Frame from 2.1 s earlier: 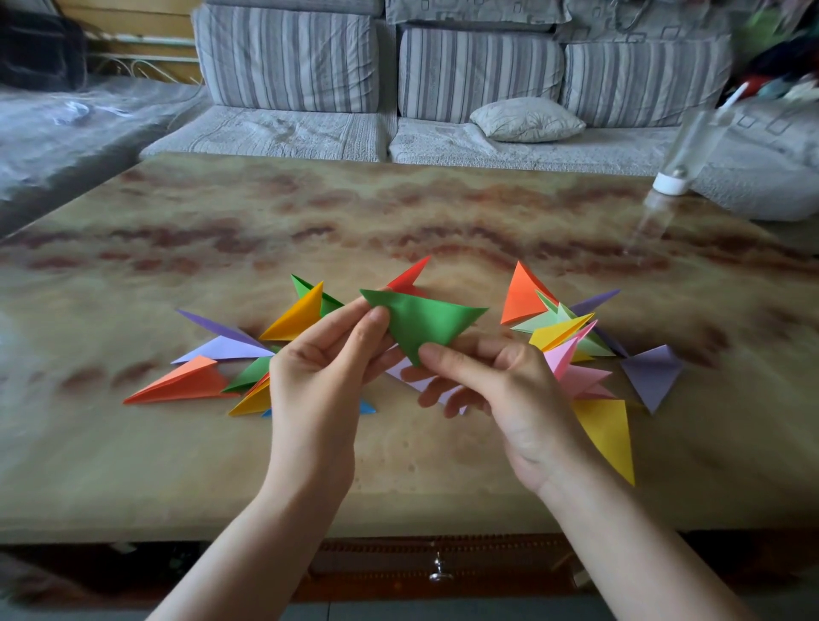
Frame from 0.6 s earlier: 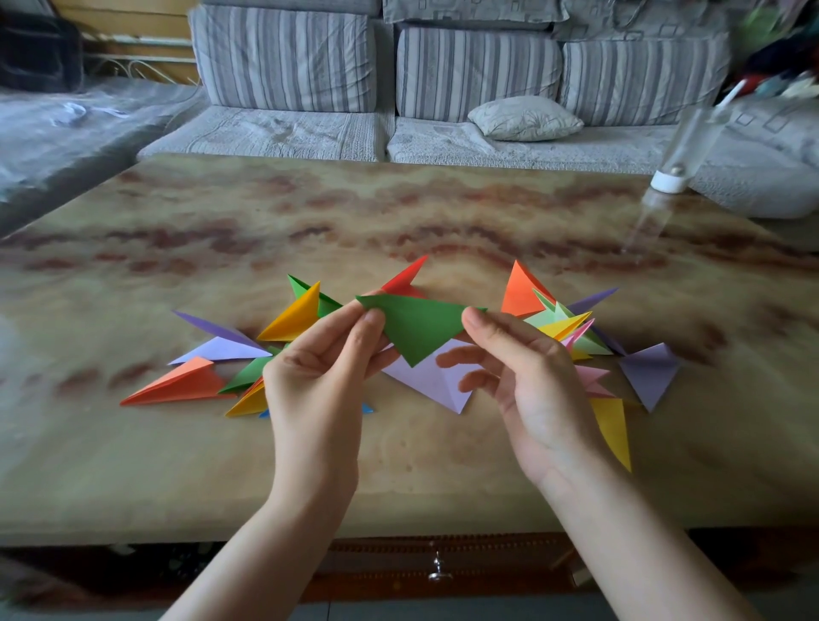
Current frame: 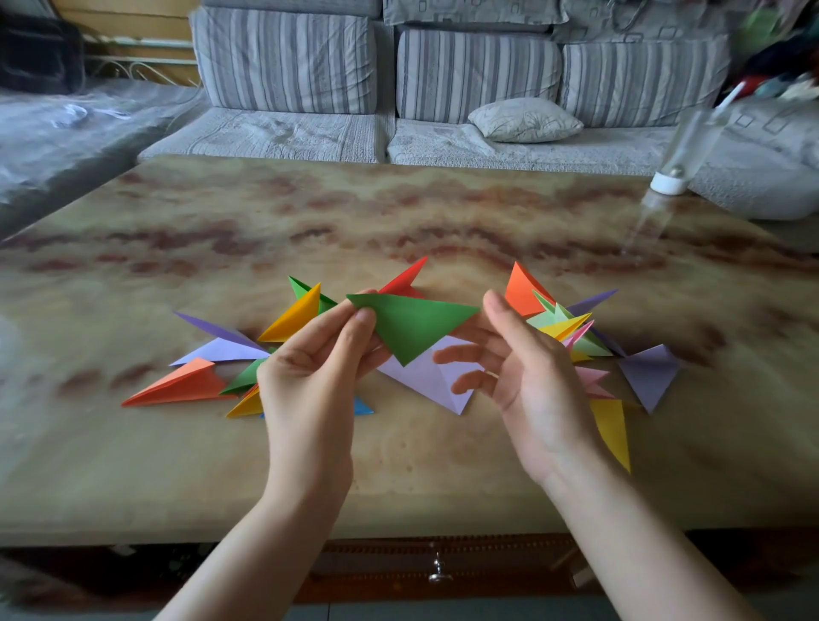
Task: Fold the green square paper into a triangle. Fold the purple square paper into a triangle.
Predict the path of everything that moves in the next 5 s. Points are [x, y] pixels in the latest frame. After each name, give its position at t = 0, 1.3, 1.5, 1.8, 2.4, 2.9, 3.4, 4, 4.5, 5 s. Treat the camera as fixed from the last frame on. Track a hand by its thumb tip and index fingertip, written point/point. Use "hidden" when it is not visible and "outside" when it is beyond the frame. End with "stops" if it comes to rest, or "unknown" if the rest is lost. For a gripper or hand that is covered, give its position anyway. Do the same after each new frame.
green origami paper: [411, 324] [437, 322] [438, 326] [439, 326] [460, 294] [318, 297] [330, 373] [296, 325] stops
purple origami paper: [430, 373] [430, 373] [430, 373] [430, 373] [430, 373] [430, 373] [424, 354] [434, 318] [412, 300] [415, 310]
left hand: [364, 314]/[369, 295] [442, 359]/[425, 316] [441, 364]/[425, 316] [433, 367]/[423, 316] [357, 307]/[366, 286] [286, 282]/[319, 261] [308, 344]/[323, 338] [316, 289]/[326, 282] [391, 265]/[424, 283] [392, 313]/[411, 303]
right hand: [482, 295]/[456, 320] [446, 360]/[432, 365] [448, 371]/[432, 371] [454, 373]/[439, 374] [480, 352]/[446, 330] [431, 367]/[428, 333] [414, 392]/[407, 339] [472, 337]/[454, 318] [481, 321]/[454, 298] [443, 348]/[429, 340]

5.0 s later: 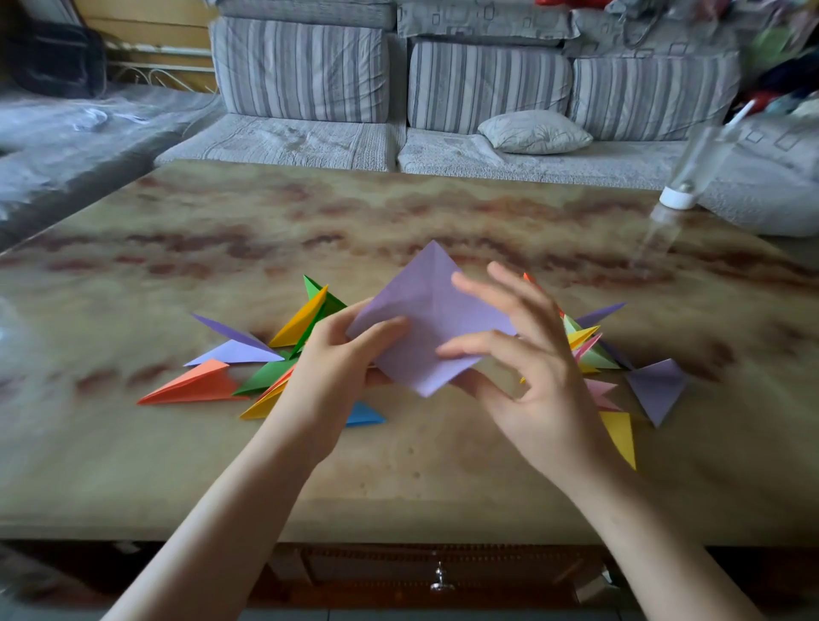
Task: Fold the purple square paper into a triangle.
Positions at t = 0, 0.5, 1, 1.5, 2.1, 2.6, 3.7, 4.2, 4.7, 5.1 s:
purple origami paper: [431, 319] [464, 330] [472, 350] [472, 351] [468, 350] [450, 317] [439, 309] [434, 307] [444, 312] [455, 314]
left hand: [404, 320]/[423, 311] [431, 303]/[466, 318] [456, 360]/[469, 341] [464, 367]/[471, 345] [473, 382]/[462, 369] [456, 347]/[449, 346] [444, 339]/[446, 335] [434, 335]/[437, 331] [449, 342]/[449, 336] [458, 349]/[457, 343]
right hand: [453, 357]/[440, 348] [476, 325]/[496, 318] [486, 321]/[494, 321] [487, 318]/[495, 324] [480, 319]/[487, 324] [461, 360]/[454, 363] [514, 311]/[516, 320] [514, 310]/[482, 316] [468, 335]/[456, 347] [456, 348]/[450, 352]

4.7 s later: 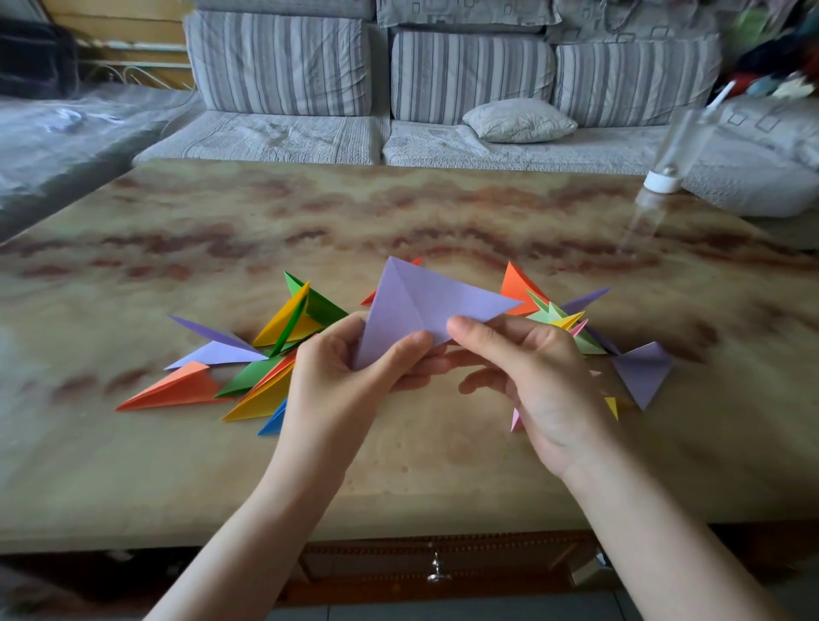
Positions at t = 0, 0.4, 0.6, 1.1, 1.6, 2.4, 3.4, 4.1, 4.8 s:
purple origami paper: [421, 303] [432, 305] [438, 303] [442, 306] [465, 291] [415, 344] [430, 361] [433, 363] [442, 358]
left hand: [430, 334]/[430, 328] [439, 341]/[439, 335] [429, 345]/[444, 337] [436, 359]/[439, 333] [425, 353]/[445, 333] [390, 338]/[397, 321] [401, 316]/[410, 296] [402, 326]/[399, 312] [399, 328]/[402, 325]
right hand: [449, 326]/[438, 339] [438, 340]/[433, 344] [445, 332]/[439, 336] [449, 325]/[444, 336] [469, 313]/[465, 323] [453, 328]/[463, 315] [442, 343]/[438, 322] [429, 346]/[425, 339] [441, 338]/[435, 332]

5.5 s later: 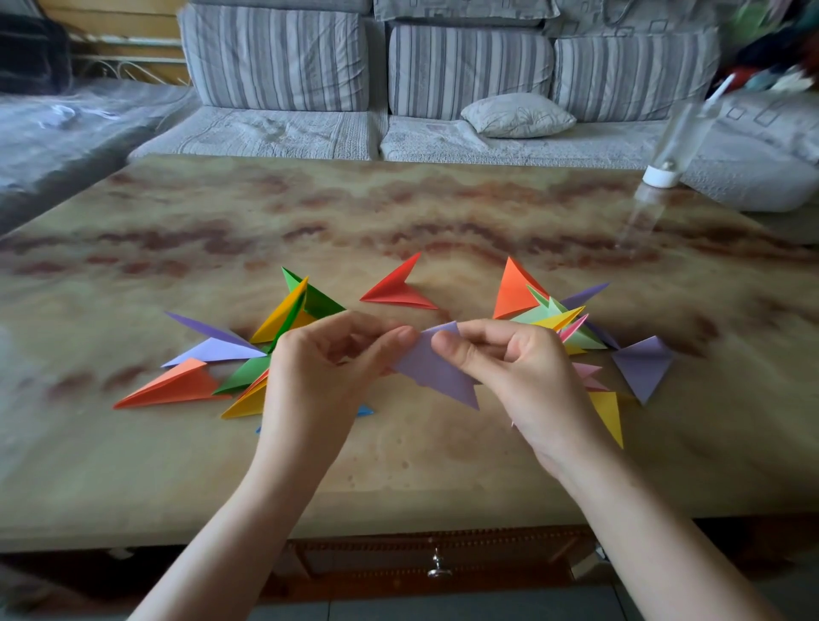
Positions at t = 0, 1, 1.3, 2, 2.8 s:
purple origami paper: [438, 366] [418, 387] [407, 379] [390, 355] [412, 363]
left hand: [415, 334]/[413, 334] [422, 338]/[421, 346] [408, 327]/[402, 342] [374, 304]/[376, 321] [373, 300]/[387, 305]
right hand: [437, 338]/[428, 333] [419, 354]/[412, 371] [421, 369]/[406, 371] [465, 331]/[445, 336] [436, 353]/[428, 348]

